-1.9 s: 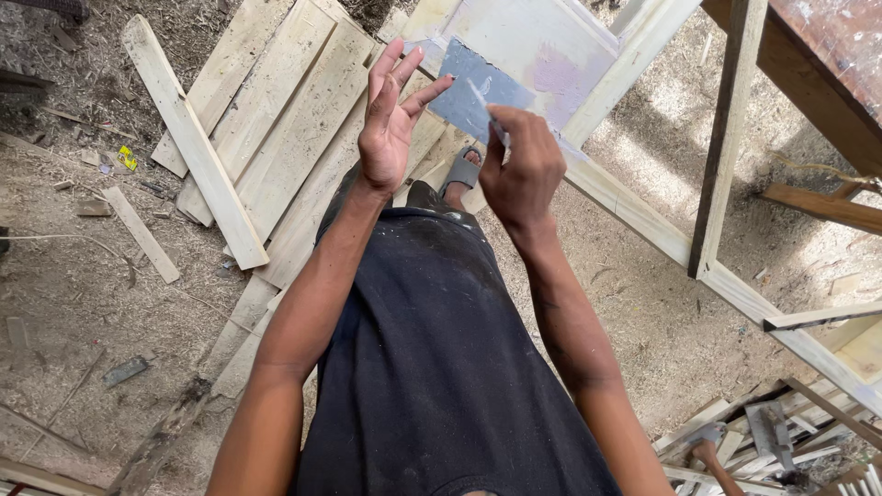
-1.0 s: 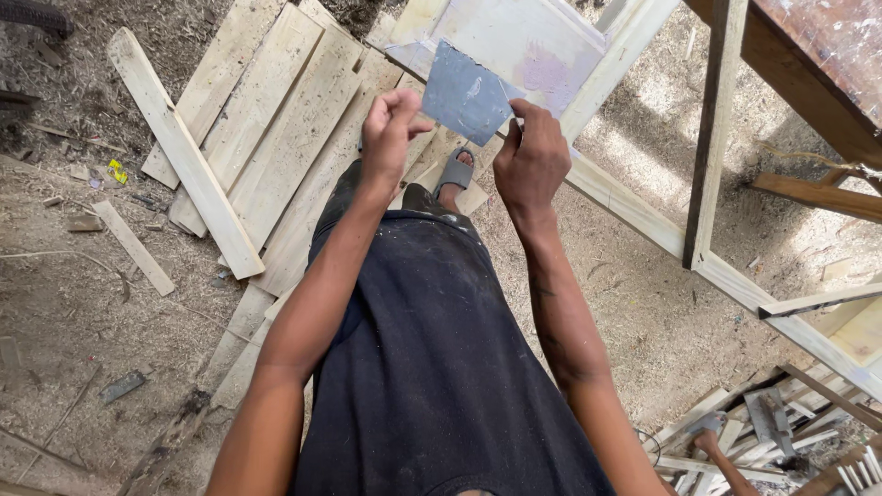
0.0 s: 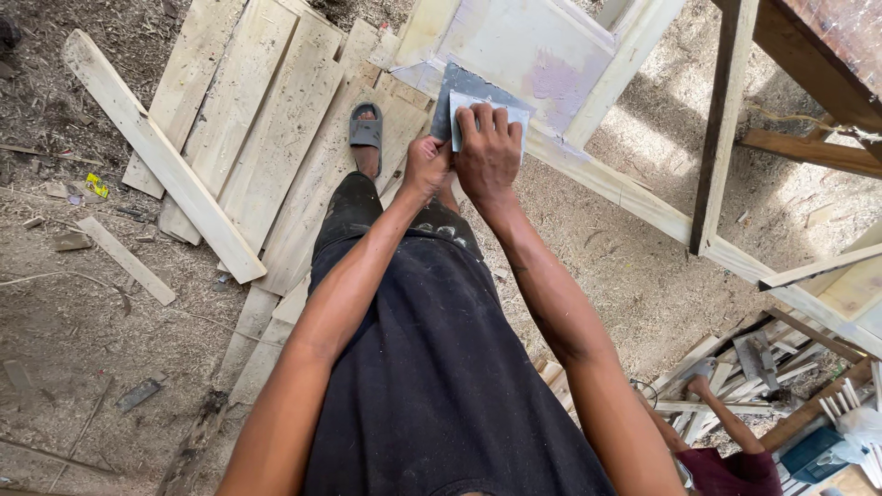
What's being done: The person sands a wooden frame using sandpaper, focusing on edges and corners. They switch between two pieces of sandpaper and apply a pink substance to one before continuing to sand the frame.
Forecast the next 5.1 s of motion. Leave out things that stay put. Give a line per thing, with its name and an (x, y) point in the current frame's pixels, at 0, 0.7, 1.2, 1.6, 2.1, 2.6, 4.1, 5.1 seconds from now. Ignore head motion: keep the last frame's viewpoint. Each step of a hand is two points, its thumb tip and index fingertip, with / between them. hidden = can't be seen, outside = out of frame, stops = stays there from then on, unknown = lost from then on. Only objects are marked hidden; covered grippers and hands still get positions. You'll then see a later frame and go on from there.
larger gray metal scraper blade: (475, 99) (468, 105) (504, 46) (482, 2) (513, 37) (518, 80) (476, 49) (442, 78)
smaller gray metal scraper blade with putty on its edge: (488, 123) (494, 124) (558, 90) (566, 137) (591, 208) (590, 269) (566, 269) (668, 186)
left hand: (459, 140)/(463, 151) (460, 133)/(458, 148) (492, 62)/(492, 84) (458, 48)/(464, 85) (491, 157)/(511, 181) (485, 206)/(513, 207) (453, 184)/(497, 177) (399, 157)/(436, 174)
right hand: (462, 123)/(463, 113) (492, 129)/(487, 116) (563, 93)/(561, 66) (564, 123)/(571, 105) (563, 206)/(586, 211) (552, 266)/(592, 279) (531, 273)/(558, 278) (655, 179)/(668, 181)

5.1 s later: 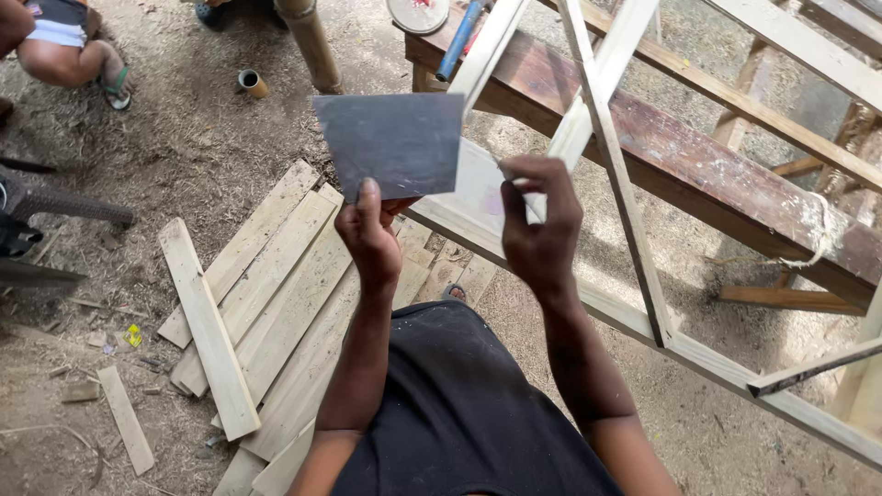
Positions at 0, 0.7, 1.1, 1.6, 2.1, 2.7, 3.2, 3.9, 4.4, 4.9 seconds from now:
larger gray metal scraper blade: (393, 143) (436, 167) (441, 173) (459, 215) (443, 214) (427, 209) (427, 211) (430, 216) (438, 187) (444, 208)
smaller gray metal scraper blade with putty on its edge: (513, 176) (464, 190) (556, 128) (532, 141) (508, 136) (486, 162) (472, 206) (467, 247) (523, 249) (569, 222)
left hand: (369, 184)/(393, 200) (432, 199)/(435, 175) (430, 188)/(434, 164) (459, 218)/(463, 199) (446, 218)/(449, 194) (423, 213)/(432, 187) (423, 212)/(430, 196) (432, 211)/(437, 197) (435, 172)/(435, 167) (442, 190)/(443, 188)
right hand: (505, 175)/(509, 171) (460, 192)/(459, 178) (557, 127)/(581, 104) (544, 108)/(549, 106) (511, 109)/(542, 99) (485, 133)/(519, 126) (476, 181)/(504, 177) (469, 215)/(501, 208) (535, 246)/(546, 236) (566, 260)/(565, 259)

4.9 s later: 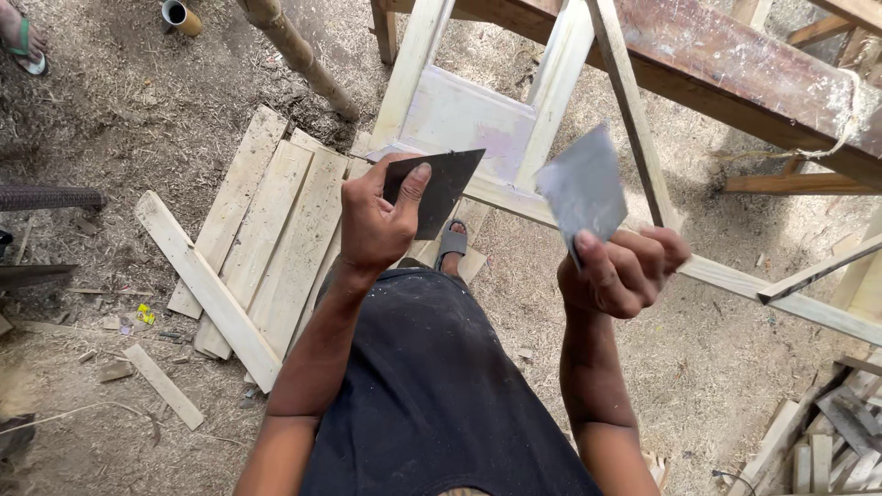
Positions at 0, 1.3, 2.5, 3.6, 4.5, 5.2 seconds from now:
larger gray metal scraper blade: (433, 186) (435, 203) (402, 202) (458, 193) (532, 237) (538, 206)
smaller gray metal scraper blade with putty on its edge: (583, 190) (508, 115) (462, 177) (541, 244) (645, 213) (649, 252)
left hand: (427, 166)/(428, 160) (436, 204)/(441, 179) (398, 196)/(400, 181) (488, 226)/(498, 209) (531, 240)/(546, 212) (513, 186)/(527, 191)
right hand: (582, 234)/(582, 237) (526, 95)/(515, 108) (461, 162)/(477, 157) (556, 257)/(554, 253) (653, 217)/(651, 224) (653, 260)/(656, 252)

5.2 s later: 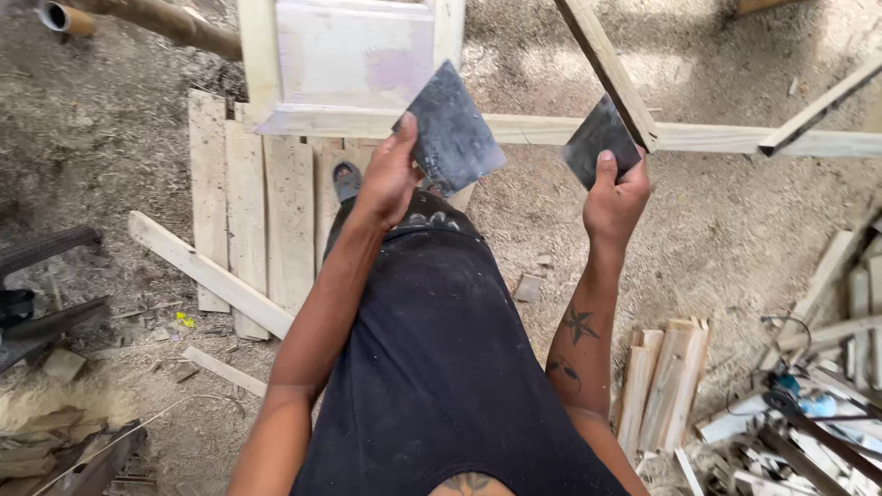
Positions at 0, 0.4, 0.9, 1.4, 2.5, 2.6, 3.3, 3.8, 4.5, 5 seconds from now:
larger gray metal scraper blade: (449, 131) (568, 141) (362, 163) (306, 208) (378, 55) (386, 59) (446, 108) (454, 136) (626, 265) (786, 268)
smaller gray metal scraper blade with putty on its edge: (601, 143) (623, 184) (513, 120) (331, 49) (337, 55) (340, 58) (352, 41) (354, 116) (653, 178) outside
left hand: (408, 117)/(436, 114) (561, 162)/(578, 128) (342, 160)/(343, 185) (281, 219)/(300, 226) (371, 92)/(333, 66) (361, 86)/(312, 63) (359, 70)/(290, 41) (328, 108)/(341, 89) (648, 157)/(644, 159) outside
right hand: (606, 152)/(610, 140) (635, 183)/(641, 179) (525, 103)/(519, 87) (327, 89)/(314, 49) (381, 69)/(391, 54) (383, 67)/(392, 47) (439, 118)/(447, 92) (460, 145)/(470, 122) (635, 273)/(638, 261) (792, 265)/(801, 262)

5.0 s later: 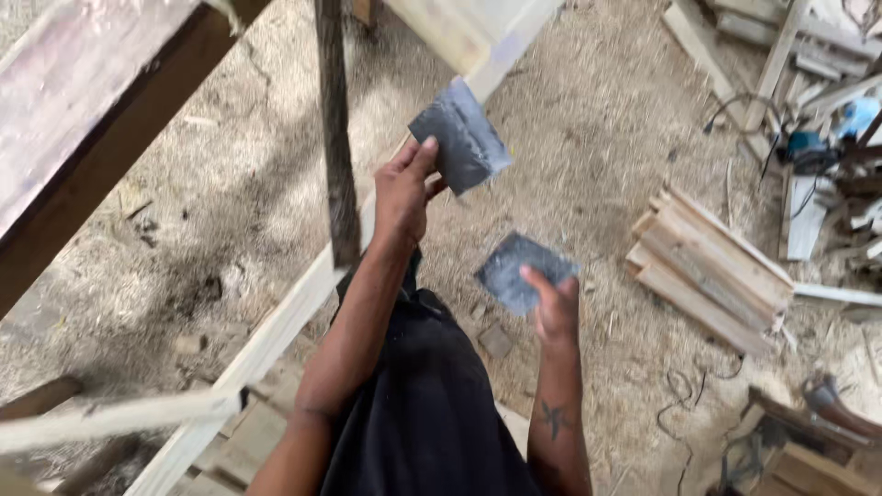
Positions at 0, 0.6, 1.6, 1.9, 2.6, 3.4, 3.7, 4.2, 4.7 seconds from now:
larger gray metal scraper blade: (524, 273) (616, 56) outside outside outside outside stops
smaller gray metal scraper blade with putty on its edge: (460, 135) outside outside outside outside outside outside outside outside
left hand: (431, 138)/(437, 131) outside outside (550, 1)/outside outside (579, 10)/outside (571, 11)/outside (576, 14)/outside (575, 11)/outside
right hand: (524, 267)/(530, 251) (610, 50)/(613, 40) outside outside outside stops

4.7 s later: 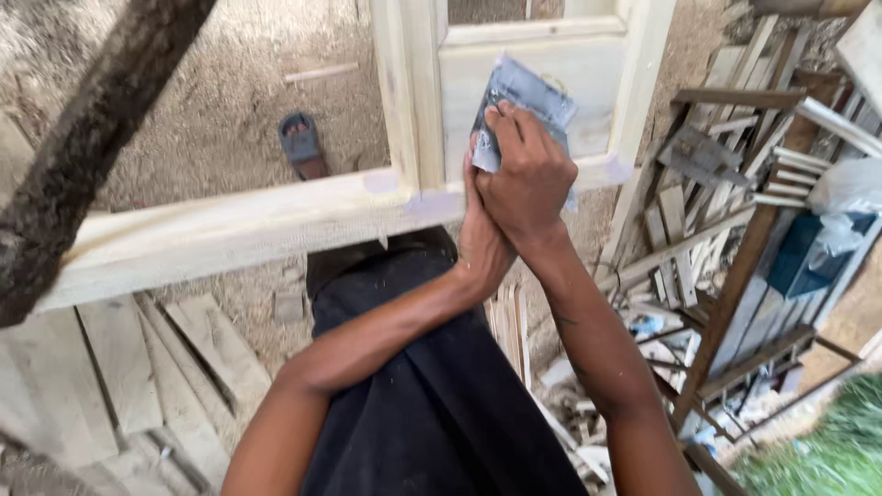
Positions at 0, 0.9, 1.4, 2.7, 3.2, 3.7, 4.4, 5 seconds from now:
larger gray metal scraper blade: (511, 143) (513, 119) (582, 162) (623, 242) (645, 237) (558, 183) (518, 185) (532, 187)
smaller gray metal scraper blade with putty on its edge: (525, 95) (503, 92) (522, 119) (521, 100) (524, 144) (500, 156) (500, 159) (496, 170)
left hand: (521, 224)/(527, 178) (528, 207)/(518, 155) (481, 159)/(472, 129) (507, 122)/(470, 133) (510, 155)/(501, 162) (512, 177)/(518, 199) (512, 200)/(520, 213) (511, 200)/(532, 211)
right hand: (490, 142)/(492, 109) (500, 108)/(500, 78) (565, 145)/(568, 126) (612, 237)/(625, 217) (636, 228)/(645, 210) (528, 202)/(511, 186) (514, 188)/(488, 166) (514, 199)/(507, 181)

